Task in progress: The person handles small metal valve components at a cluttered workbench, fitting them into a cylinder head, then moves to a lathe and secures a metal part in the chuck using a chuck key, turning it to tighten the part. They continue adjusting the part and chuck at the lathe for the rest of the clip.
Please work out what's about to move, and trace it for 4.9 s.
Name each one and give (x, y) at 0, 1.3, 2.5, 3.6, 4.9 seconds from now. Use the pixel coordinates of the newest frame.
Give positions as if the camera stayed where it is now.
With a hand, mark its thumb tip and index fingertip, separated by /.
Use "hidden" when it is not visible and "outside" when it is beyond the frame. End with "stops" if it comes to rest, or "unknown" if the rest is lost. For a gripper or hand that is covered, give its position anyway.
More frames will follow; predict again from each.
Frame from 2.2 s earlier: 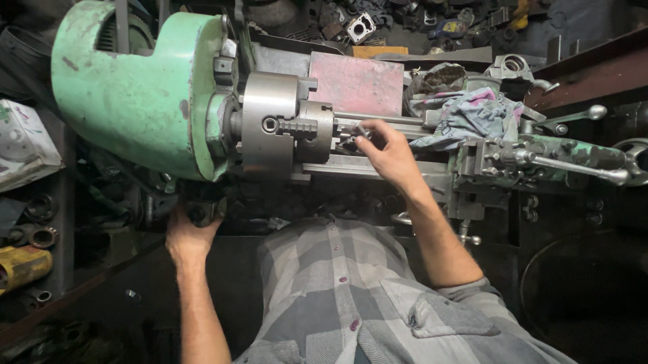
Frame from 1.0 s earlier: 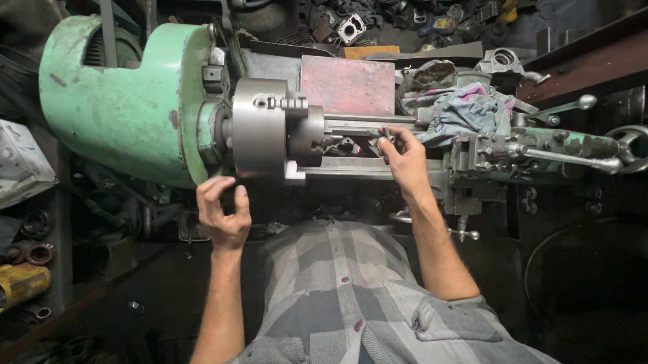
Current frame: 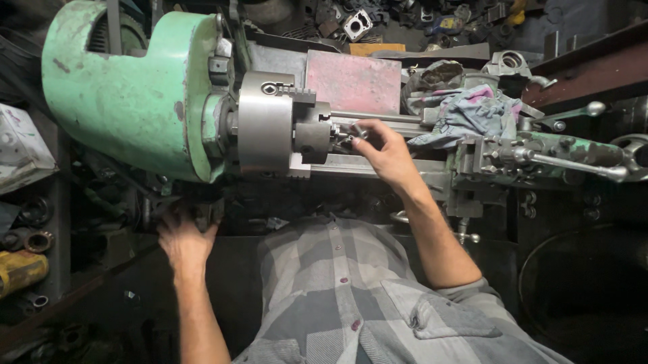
small metal chuck key: (358, 131) (385, 130) (383, 138) (365, 120) (390, 128)
left hand: (218, 220)/(182, 201) (218, 191)/(212, 189) (249, 137)/(226, 131) (227, 202)/(202, 194) (244, 188)/(240, 185)
right hand: (356, 141)/(356, 127) (379, 138)/(380, 127) (375, 145)/(378, 134) (361, 129)/(363, 118) (384, 136)/(386, 127)

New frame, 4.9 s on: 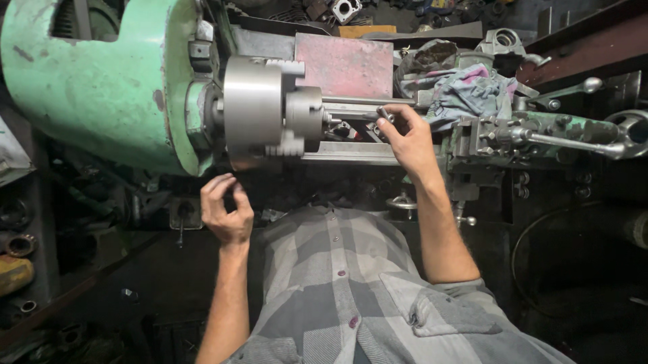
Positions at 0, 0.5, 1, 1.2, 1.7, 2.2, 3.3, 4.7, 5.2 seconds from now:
small metal chuck key: (385, 114) (373, 119) (372, 89) (358, 116) (372, 102) (386, 109) (388, 85) (374, 110) (373, 114)
left hand: (235, 182)/(230, 179) (245, 173)/(238, 164) (232, 177)/(230, 168) (217, 191)/(206, 186) (211, 208)/(173, 194) (217, 192)/(213, 186) (210, 192)/(202, 189) (210, 209)/(162, 196) (237, 176)/(221, 168)
right hand: (379, 123)/(381, 113) (369, 127)/(370, 117) (364, 104)/(369, 90) (352, 125)/(356, 111) (367, 110)/(371, 98) (381, 117)/(385, 104) (378, 92)/(384, 82) (369, 118)/(374, 107) (368, 122)/(372, 110)

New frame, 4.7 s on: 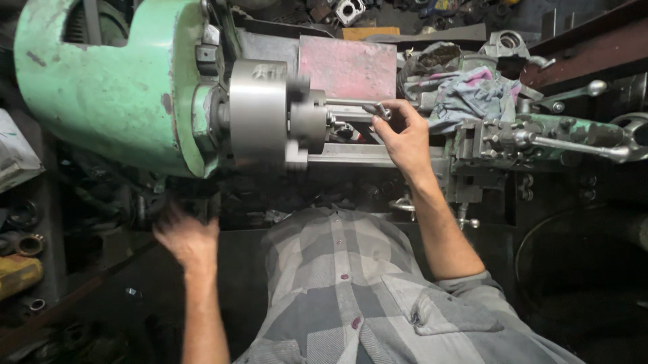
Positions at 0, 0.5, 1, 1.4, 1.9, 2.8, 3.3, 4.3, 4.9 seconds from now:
small metal chuck key: (380, 111) (378, 115) (371, 121) (379, 92) (362, 113) (380, 119) (381, 124) (364, 116) (368, 118)
left hand: (216, 210)/(169, 197) (244, 176)/(228, 169) (244, 166)/(231, 153) (244, 167)/(234, 155) (225, 184)/(218, 178) (216, 197)/(190, 189) (222, 169)/(222, 166) (222, 189)/(212, 182) (221, 215)/(178, 201)
right hand: (374, 119)/(379, 108) (373, 122)/(378, 111) (365, 128)/(369, 116) (368, 104)/(373, 93) (355, 123)/(360, 108) (373, 128)/(376, 115) (374, 131)/(377, 120) (357, 125)/(361, 112) (363, 126)/(367, 113)

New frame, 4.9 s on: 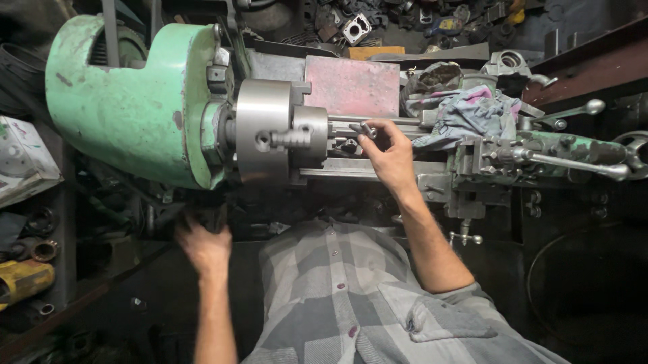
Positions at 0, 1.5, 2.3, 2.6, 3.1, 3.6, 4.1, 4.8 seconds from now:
small metal chuck key: (366, 130) (388, 138) (397, 138) (402, 143) (395, 147) (393, 147) (393, 148) (387, 148)
left hand: (224, 225)/(183, 210) (222, 217)/(179, 213) (222, 204)/(216, 198) (236, 174)/(240, 171) (221, 164)/(230, 166) (218, 160)/(230, 158) (239, 143)/(239, 127) (265, 192)/(254, 196)
right hand: (361, 138)/(365, 126) (380, 142)/(385, 133) (385, 139)/(390, 134) (390, 142)/(394, 136) (387, 148)/(391, 142) (384, 148)/(388, 142) (385, 149)/(389, 144) (377, 152)/(379, 146)

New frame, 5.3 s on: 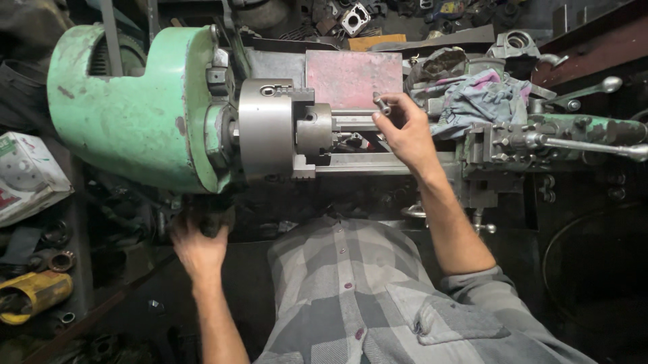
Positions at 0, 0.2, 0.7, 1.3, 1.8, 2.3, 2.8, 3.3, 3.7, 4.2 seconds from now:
small metal chuck key: (382, 105) (361, 130) (376, 121) (388, 124) (386, 130) (382, 133) (377, 129) (361, 128) (376, 120) (385, 124)
left hand: (226, 223)/(194, 207) (232, 225)/(191, 209) (230, 224)/(193, 210) (244, 191)/(238, 187) (248, 161)/(235, 138) (238, 112)/(212, 88) (259, 197)/(241, 195) (230, 228)/(189, 214) (228, 224)/(190, 215) (239, 201)/(236, 197)
right hand: (374, 117)/(376, 106) (358, 137)/(360, 123) (373, 128)/(375, 116) (384, 129)/(386, 120) (381, 137)/(384, 126) (378, 139)/(380, 128) (373, 135)/(375, 124) (360, 133)/(362, 122) (373, 127)/(375, 117) (380, 130)/(383, 120)

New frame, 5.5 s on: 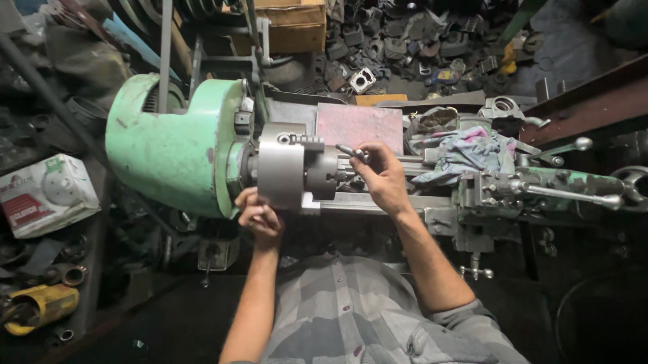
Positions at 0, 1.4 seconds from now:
small metal chuck key: (354, 153) (334, 213)
left hand: (266, 203)/(258, 209) (295, 206)/(316, 192)
right hand: (352, 162)/(356, 152) (352, 183)/(354, 165)

